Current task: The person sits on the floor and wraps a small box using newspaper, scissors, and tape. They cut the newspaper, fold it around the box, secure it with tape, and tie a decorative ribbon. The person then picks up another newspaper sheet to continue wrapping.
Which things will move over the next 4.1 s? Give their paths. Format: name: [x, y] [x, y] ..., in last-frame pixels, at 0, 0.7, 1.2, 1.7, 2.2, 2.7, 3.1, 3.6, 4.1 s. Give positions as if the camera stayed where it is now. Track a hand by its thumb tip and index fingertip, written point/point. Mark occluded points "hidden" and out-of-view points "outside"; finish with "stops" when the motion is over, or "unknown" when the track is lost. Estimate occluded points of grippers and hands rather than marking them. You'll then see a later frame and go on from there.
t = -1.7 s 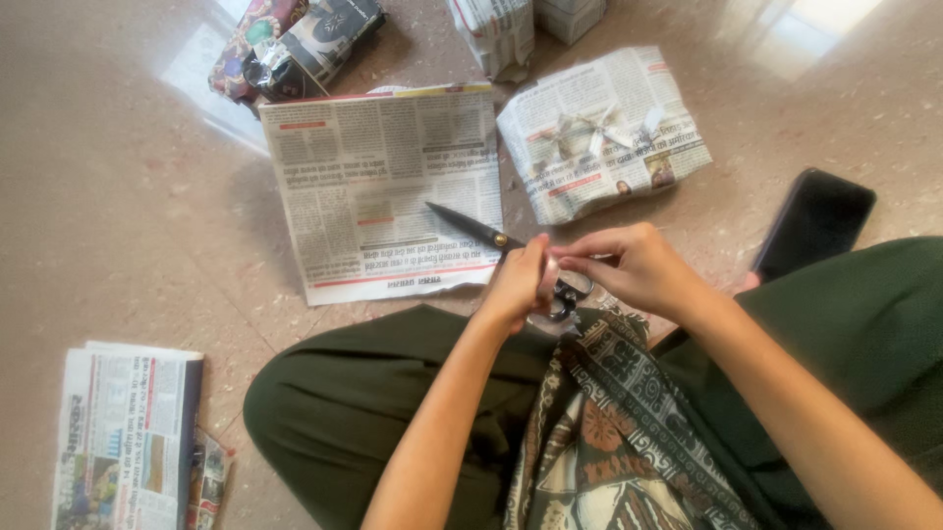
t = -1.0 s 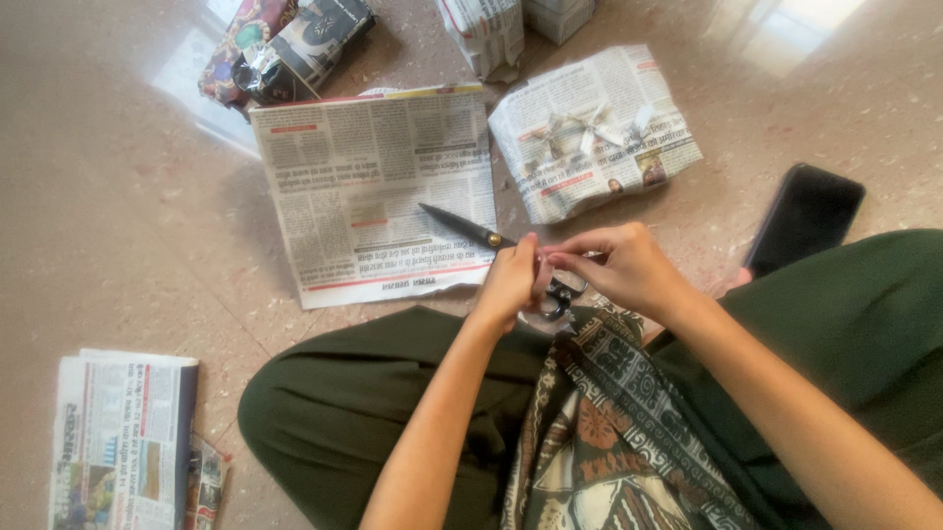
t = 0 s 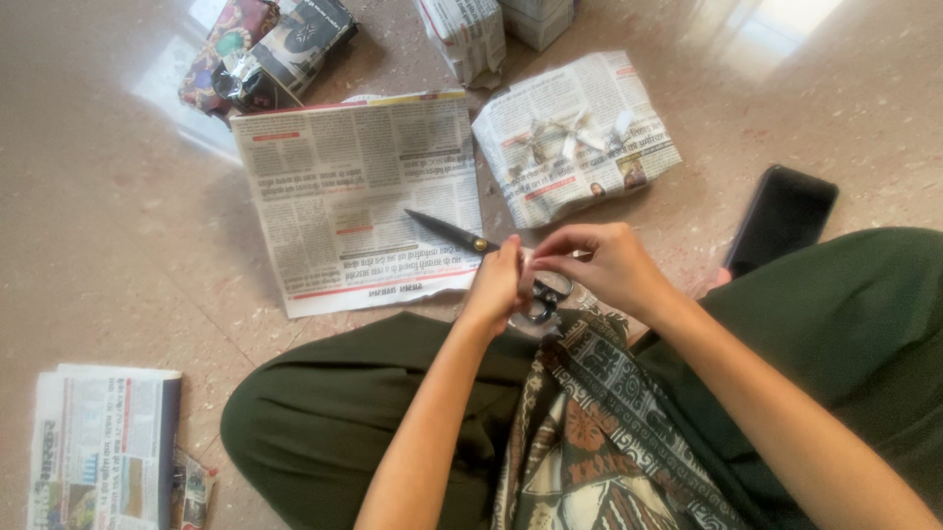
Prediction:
black scissors with brass pivot: [485, 246] [485, 246] [485, 246] [485, 246] [485, 246] [485, 246] [485, 246] [500, 267] [500, 269]
roll of clear tape: [526, 278] [530, 274] [535, 278] [553, 279] hidden hidden hidden [522, 247] hidden
left hand: [511, 237]/[527, 274] [518, 232]/[533, 275] [528, 227]/[532, 275] [541, 237]/[566, 271] [511, 236]/[558, 225] [546, 248]/[548, 230] [545, 248]/[547, 240] [516, 223]/[519, 217] [483, 214]/[487, 210]
right hand: [544, 266]/[537, 257] [546, 255]/[548, 243] [545, 252]/[548, 229] [567, 230]/[582, 202] [560, 246]/[563, 210] [559, 238]/[568, 195] [558, 238]/[570, 185] [523, 296]/[533, 283] [594, 288]/[579, 275]

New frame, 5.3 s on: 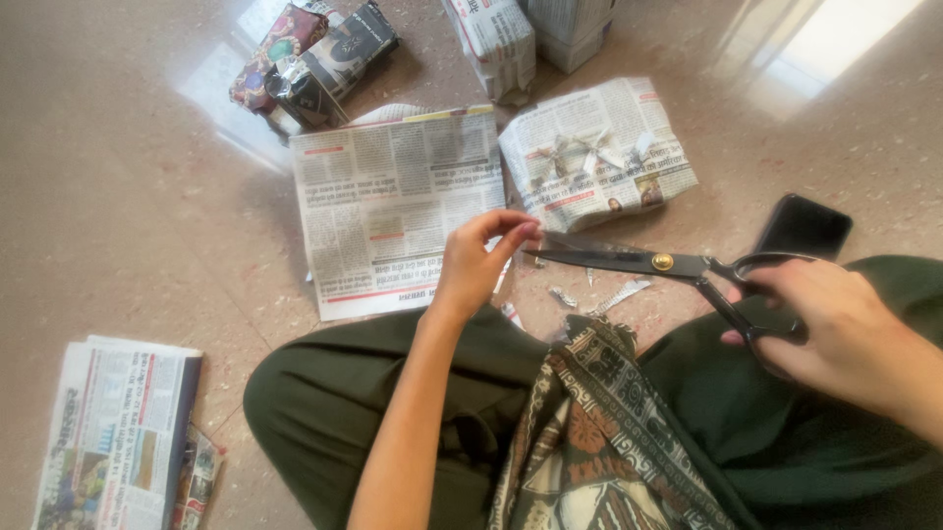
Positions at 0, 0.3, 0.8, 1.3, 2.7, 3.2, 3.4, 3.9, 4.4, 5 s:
black scissors with brass pivot: [665, 264] [666, 258] [664, 263] [644, 280] [597, 264] stops
roll of clear tape: hidden [546, 263] [547, 273] [555, 293] stops
small piece of clear tape: hidden hidden hidden [549, 249] [575, 263] [584, 256] [591, 254] [581, 253] [575, 241] [599, 249]
left hand: [531, 229]/[533, 223] [540, 236]/[544, 230] [546, 235]/[548, 231] [545, 245]/[547, 246] [564, 268]/[578, 267] [559, 240]/[586, 253] [579, 261]/[587, 251] [568, 251]/[580, 251] [563, 244]/[573, 243] [588, 256]/[596, 239]
right hand: [736, 342]/[751, 287] [754, 329]/[752, 273] [752, 327]/[742, 274] [720, 324]/[710, 282] [585, 274]/[579, 262] [601, 263]/[592, 258] [602, 255]/[593, 249] [599, 268]/[583, 242] [598, 260]/[584, 236] [607, 248]/[604, 240]

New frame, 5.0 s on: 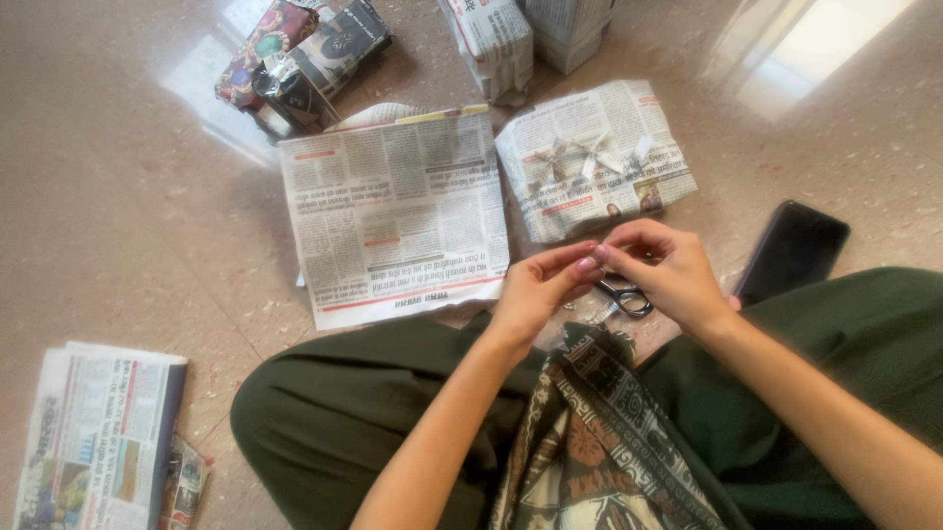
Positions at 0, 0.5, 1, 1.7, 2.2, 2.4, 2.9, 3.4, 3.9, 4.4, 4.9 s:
small piece of clear tape: [597, 256] [591, 261] [586, 261] [581, 265] [588, 266] [617, 238] [630, 209] [636, 196] [619, 228] [618, 224] [589, 222]
small newspaper ribbon bow: [560, 158] [560, 158] [560, 158] [560, 158] [560, 158] [560, 158] [557, 164] [575, 216] [610, 244] [611, 239] [595, 233]
left hand: [586, 264]/[593, 246] [581, 267]/[568, 239] [572, 261]/[564, 239] [563, 265]/[567, 249] [563, 240]/[567, 233] [537, 229]/[533, 220] [558, 175]/[543, 158] [563, 207]/[582, 214] [595, 249]/[596, 268] [600, 251]/[603, 228] [575, 233]/[576, 220]
right hand: [605, 255]/[602, 247] [598, 267]/[601, 254] [608, 270]/[594, 253] [598, 279]/[590, 266] [598, 278]/[602, 270] [621, 248]/[623, 243] [641, 214]/[637, 214] [648, 202]/[635, 200] [639, 227]/[623, 230] [637, 225]/[626, 222] [624, 248]/[613, 242]

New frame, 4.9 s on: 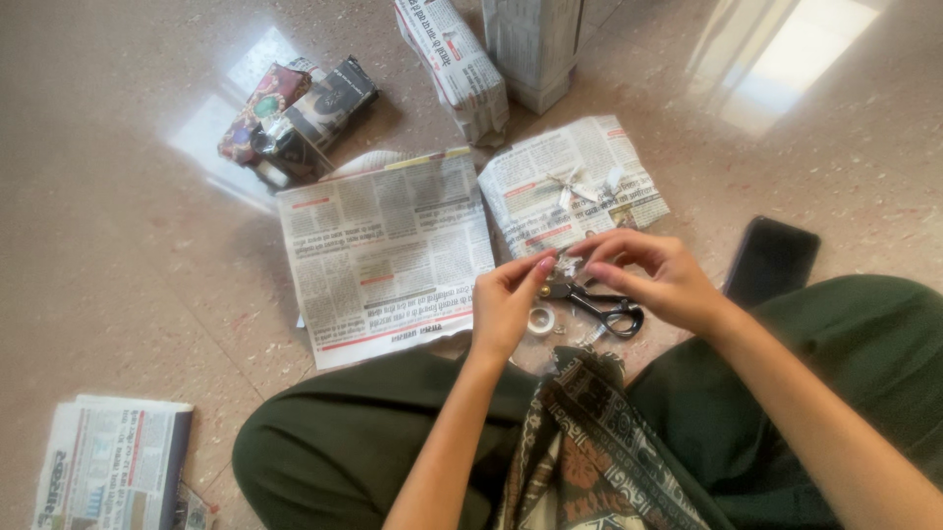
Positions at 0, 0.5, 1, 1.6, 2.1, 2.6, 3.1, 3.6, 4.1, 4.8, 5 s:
left hand: [550, 266]/[551, 253] [548, 259]/[549, 246] [551, 264]/[555, 248] [530, 253]/[532, 240] [555, 266]/[556, 247] [565, 272]/[555, 255] [545, 263]/[558, 263] [560, 268]/[577, 263] [559, 270]/[577, 266] [557, 267]/[567, 265] [555, 269]/[564, 269]
right hand: [594, 277]/[585, 272] [594, 291]/[587, 284] [591, 298]/[579, 286] [602, 311]/[595, 307] [603, 269]/[597, 269] [600, 271]/[590, 269] [631, 236]/[623, 229] [599, 278]/[595, 262] [597, 282]/[587, 265] [591, 291]/[572, 265] [602, 271]/[589, 252]

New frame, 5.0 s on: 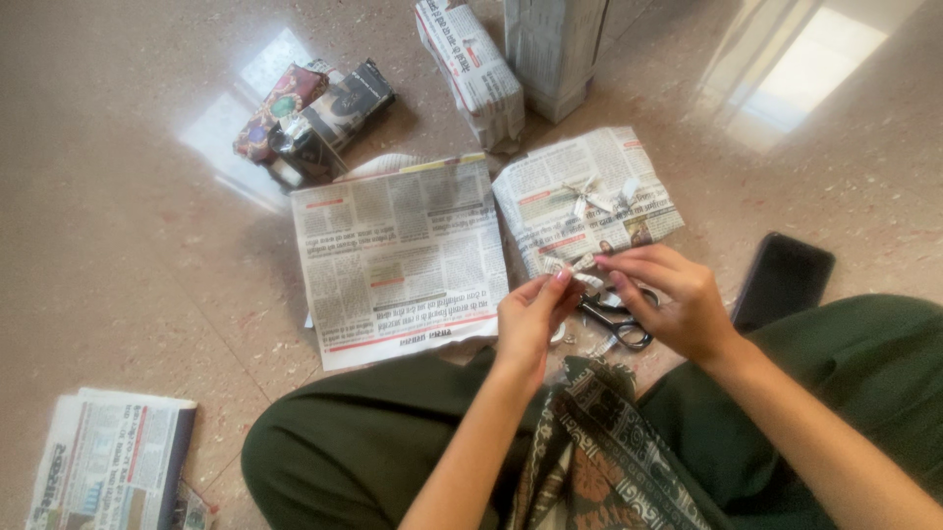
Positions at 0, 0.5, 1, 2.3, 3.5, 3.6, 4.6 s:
small newspaper ribbon bow: [576, 269] [587, 272] [586, 257] [523, 177] [517, 192] stops
left hand: [566, 275]/[574, 275] [589, 282]/[582, 260] [550, 266]/[554, 252] [534, 267]/[543, 257] [536, 275]/[545, 264] [535, 276]/[546, 263] [540, 332]/[591, 308]
right hand: [614, 279]/[601, 260] [605, 280]/[594, 271] [613, 264]/[607, 252] [529, 173]/[530, 168] [521, 191]/[535, 192] [514, 195]/[531, 191] [531, 210]/[521, 178]

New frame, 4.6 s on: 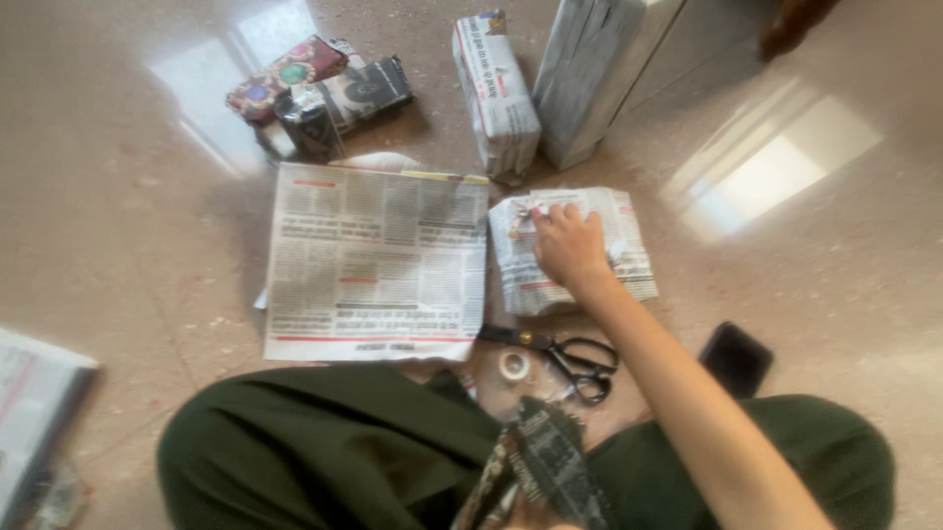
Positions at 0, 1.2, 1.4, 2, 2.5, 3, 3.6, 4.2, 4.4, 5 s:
black scissors with brass pivot: [529, 340] [529, 340] [529, 340] [555, 330] [551, 332] [555, 335] [564, 343] [530, 414] stops
small newspaper ribbon bow: [525, 218] [541, 205] stops
flat newspaper sheet: [379, 264] [379, 264] [379, 264] [379, 264] [379, 264] [399, 265] [389, 250] [400, 269] stops
right hand: [542, 240]/[539, 208] [593, 297]/[584, 269] [589, 316]/[584, 302] [589, 341]/[584, 334] [586, 359]/[592, 327] [613, 372]/[620, 345] [596, 396]/[615, 392] [571, 513]/outside [558, 514]/outside [552, 502]/[548, 517]

